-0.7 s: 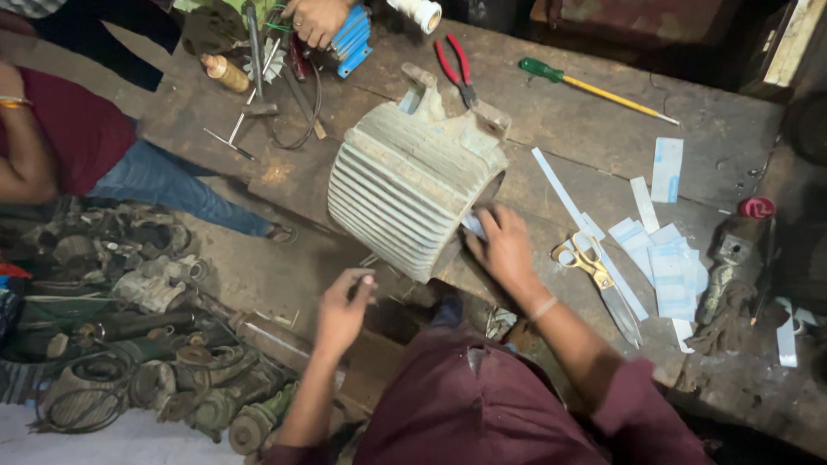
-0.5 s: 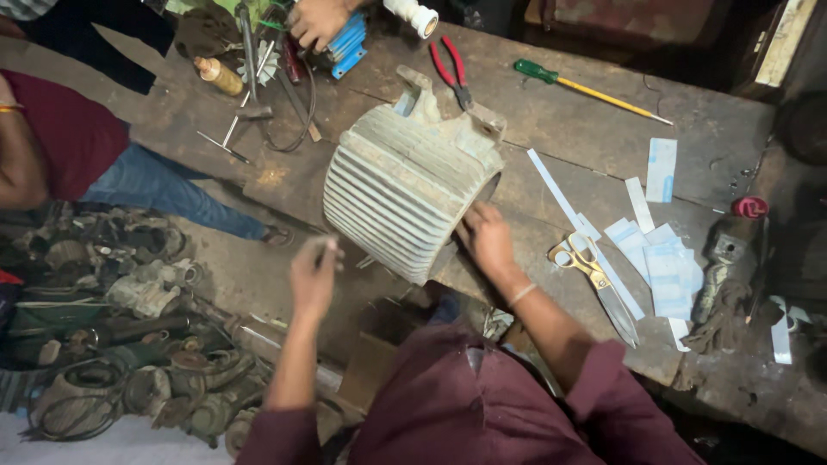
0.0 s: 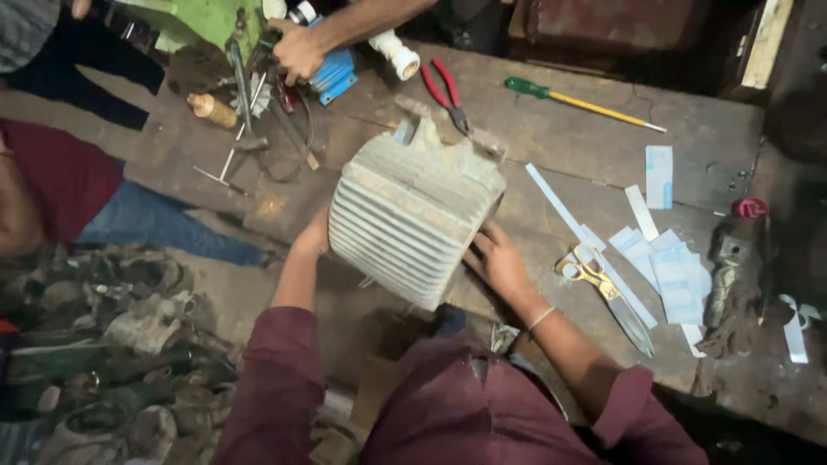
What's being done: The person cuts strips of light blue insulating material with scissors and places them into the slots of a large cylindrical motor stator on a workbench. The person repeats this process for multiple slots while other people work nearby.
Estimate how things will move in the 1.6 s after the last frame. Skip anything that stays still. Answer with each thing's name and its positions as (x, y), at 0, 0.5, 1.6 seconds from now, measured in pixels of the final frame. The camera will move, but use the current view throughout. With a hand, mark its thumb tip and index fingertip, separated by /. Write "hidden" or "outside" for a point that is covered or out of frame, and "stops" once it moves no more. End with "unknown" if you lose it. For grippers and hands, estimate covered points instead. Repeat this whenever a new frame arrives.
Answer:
left hand: (340, 191)/(361, 192) (358, 201)/(374, 209) (397, 335)/(397, 323)
right hand: (463, 245)/(462, 226) (465, 254)/(458, 234) (690, 271)/(691, 258)

